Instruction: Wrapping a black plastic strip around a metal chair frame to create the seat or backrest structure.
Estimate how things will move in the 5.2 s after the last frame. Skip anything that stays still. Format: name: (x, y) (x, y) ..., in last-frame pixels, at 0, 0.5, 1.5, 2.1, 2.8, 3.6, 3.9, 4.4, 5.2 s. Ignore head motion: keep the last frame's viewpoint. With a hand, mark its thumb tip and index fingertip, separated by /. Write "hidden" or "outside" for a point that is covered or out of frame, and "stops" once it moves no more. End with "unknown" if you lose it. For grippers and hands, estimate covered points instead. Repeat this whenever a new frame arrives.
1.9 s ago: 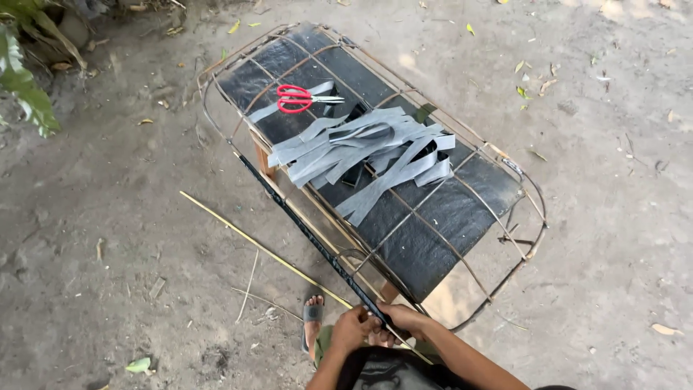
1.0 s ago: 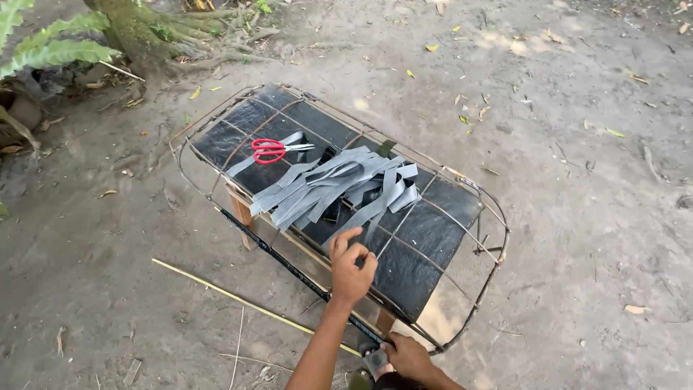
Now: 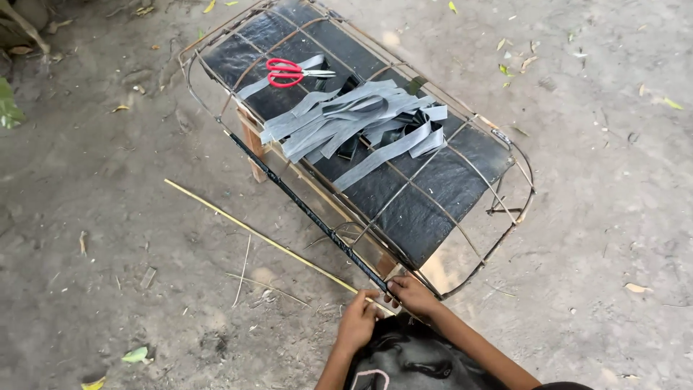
grey-black plastic strip: (374, 304) (393, 330) (382, 290) (387, 279) (401, 302) (377, 285) (382, 297) (413, 304) (388, 306)
left hand: (372, 308)/(379, 301) (393, 337)/(392, 322) (377, 289)/(370, 295) (365, 275)/(363, 278) (384, 299)/(383, 333) (379, 277)/(383, 286) (385, 293)/(384, 289) (402, 294)/(406, 307) (386, 319)/(397, 344)
right hand: (387, 284)/(388, 296) (389, 289)/(383, 293) (389, 289)/(387, 294) (390, 291)/(387, 298) (388, 290)/(382, 288) (392, 288)/(383, 284) (395, 289)/(390, 281) (413, 327)/(408, 319) (399, 306)/(406, 298)

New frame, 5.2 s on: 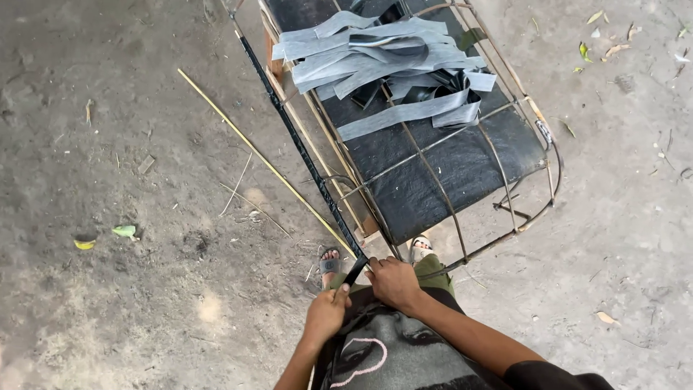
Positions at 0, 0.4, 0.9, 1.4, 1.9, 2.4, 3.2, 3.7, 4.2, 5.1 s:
grey-black plastic strip: (353, 274) (353, 269) (365, 253) (369, 275) (372, 263) (372, 260) (369, 267) (373, 281) (384, 261) (379, 270)
left hand: (347, 286)/(351, 311) (347, 274)/(346, 290) (374, 250)/(376, 235) (368, 279)/(361, 290) (373, 268)/(370, 275) (380, 268)/(381, 261) (370, 270)/(362, 263) (369, 295)/(379, 310) (385, 246)/(380, 250) (393, 265)/(396, 283)
right hand: (366, 275)/(375, 270) (368, 275)/(376, 268) (379, 258)/(375, 250) (380, 297)/(380, 296) (378, 262)/(372, 253) (381, 258)/(379, 249) (399, 275)/(402, 266) (389, 277)/(385, 275) (389, 276)/(388, 278) (390, 273)/(400, 276)

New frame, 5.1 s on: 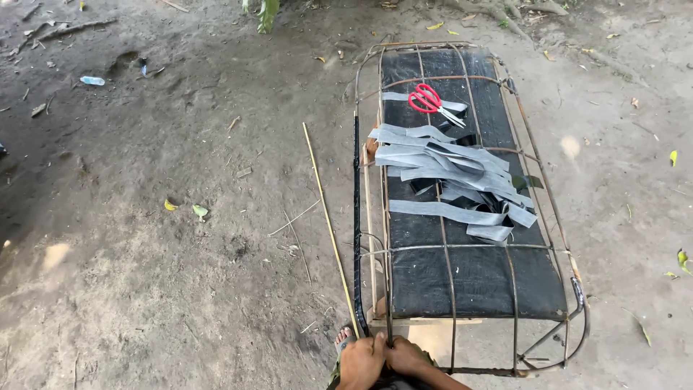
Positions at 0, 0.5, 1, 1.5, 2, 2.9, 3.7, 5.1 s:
grey-black plastic strip: (368, 334) (370, 337) (371, 339) (379, 347) (378, 347) (377, 342) (375, 343) (376, 350)
left hand: (382, 335)/(377, 356) (371, 338)/(366, 356) (370, 335)/(369, 334) (376, 321)/(376, 342) (376, 344)/(376, 360) (374, 340)/(370, 339) (381, 340)/(365, 341) (376, 342)/(361, 342)
right hand: (376, 341)/(384, 353) (375, 335)/(375, 352) (374, 340)/(373, 343) (382, 352)/(378, 345) (380, 348)/(382, 353) (380, 355)/(378, 346) (393, 368)/(388, 339) (378, 356)/(380, 360)

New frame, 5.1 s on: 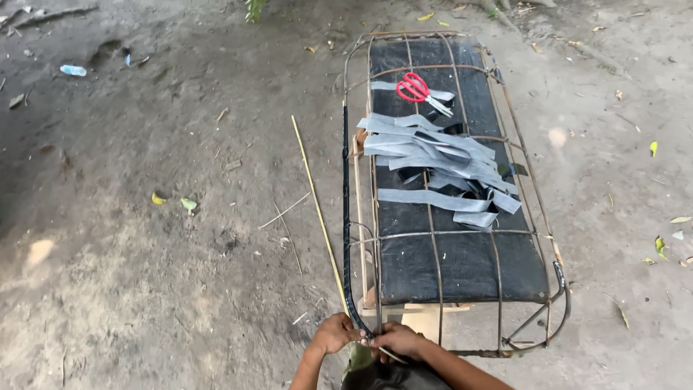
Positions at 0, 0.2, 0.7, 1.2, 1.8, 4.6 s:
grey-black plastic strip: (432, 198) (432, 198) (434, 199) (378, 221) (317, 289) hidden
left hand: (365, 328)/(351, 328) (353, 276)/(351, 285) (412, 201)/(404, 191) (336, 230)/(328, 217) (359, 261)/(351, 256) unknown
right hand: (368, 341)/(369, 345) (365, 341)/(367, 344) (370, 329)/(371, 329) (367, 345)/(367, 342) (369, 340)/(374, 345) (389, 376)/(391, 379)

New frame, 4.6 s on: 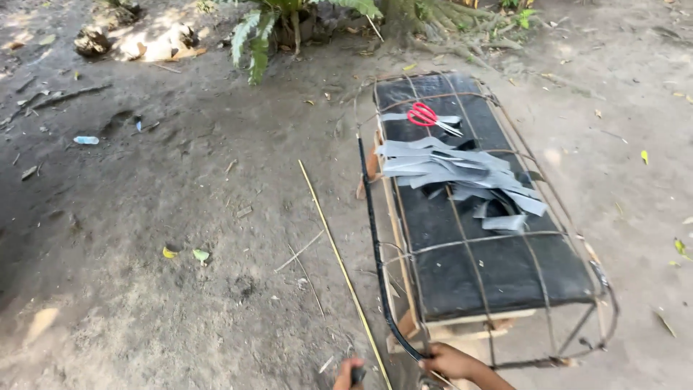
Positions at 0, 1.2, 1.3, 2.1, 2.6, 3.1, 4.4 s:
grey-black plastic strip: hidden (390, 343) (390, 345) (394, 325) (400, 322) (399, 325) (398, 319)
right hand: (417, 360)/(419, 364) (395, 336)/(396, 338) (393, 336)/(396, 338) (394, 339)/(397, 334) (404, 335)/(405, 334) (400, 343)/(403, 343) (399, 341)/(401, 340)

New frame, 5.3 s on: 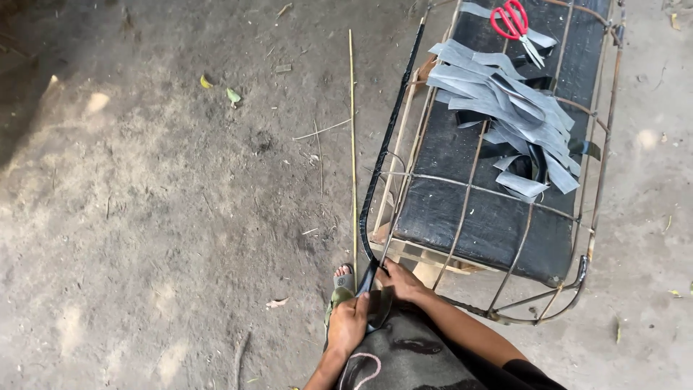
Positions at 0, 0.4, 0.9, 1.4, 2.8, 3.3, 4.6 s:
grey-black plastic strip: (369, 282) (379, 320) (382, 264) (383, 272) (385, 275) (392, 261) (376, 288)
left hand: (365, 293)/(362, 321) (372, 288)/(370, 302) (390, 262)/(391, 263) (377, 265)/(376, 261) (386, 276)/(385, 273) (371, 270)/(371, 266) (367, 302)/(373, 329)
right hand: (374, 270)/(383, 262) (381, 273)/(386, 271) (384, 266)/(383, 280) (384, 263)/(391, 264) (389, 272)/(385, 286) (386, 266)/(395, 267) (411, 286)/(404, 283)

